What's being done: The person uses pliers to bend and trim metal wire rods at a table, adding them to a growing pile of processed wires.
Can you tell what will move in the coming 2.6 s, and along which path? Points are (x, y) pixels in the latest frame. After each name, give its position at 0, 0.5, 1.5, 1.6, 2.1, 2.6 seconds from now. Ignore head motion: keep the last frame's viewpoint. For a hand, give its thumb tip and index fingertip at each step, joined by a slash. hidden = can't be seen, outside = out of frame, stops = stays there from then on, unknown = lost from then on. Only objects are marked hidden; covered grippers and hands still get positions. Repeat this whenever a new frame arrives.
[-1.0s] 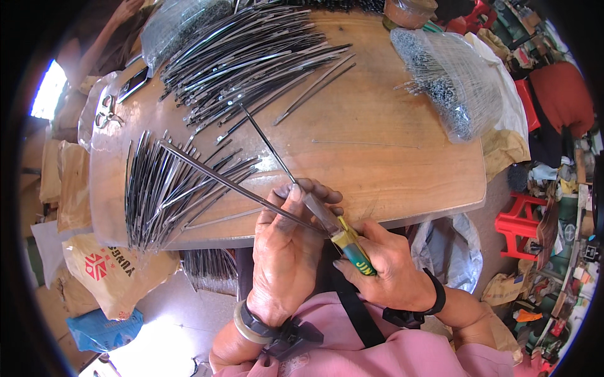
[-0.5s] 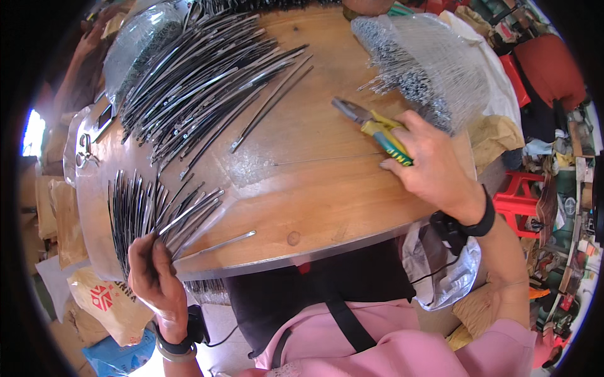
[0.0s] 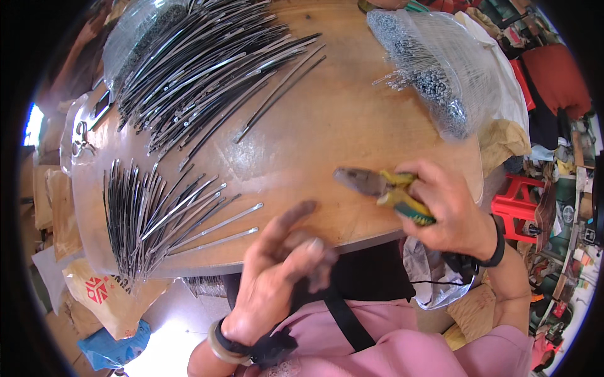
yellow and green pliers: (387, 188) (445, 160) (460, 176) (486, 171) (332, 243) (331, 260)
hinged dark metal rib: (278, 91) (278, 91) (234, 250) (226, 254) (266, 242) (273, 262)
thin silver wire: (337, 181) (334, 207) (347, 274) (359, 258) (334, 274) (324, 292)
left hand: (310, 236)/(323, 226) (321, 211)/(318, 184) (271, 300)/(287, 265) (291, 301)/(297, 280) (316, 304)/(320, 294) (301, 287)/(312, 270)
right hand: (408, 219)/(411, 199) (417, 204)/(414, 198) (436, 236)/(430, 225) (450, 233)/(447, 217) (381, 257)/(373, 242) (383, 271)/(368, 257)

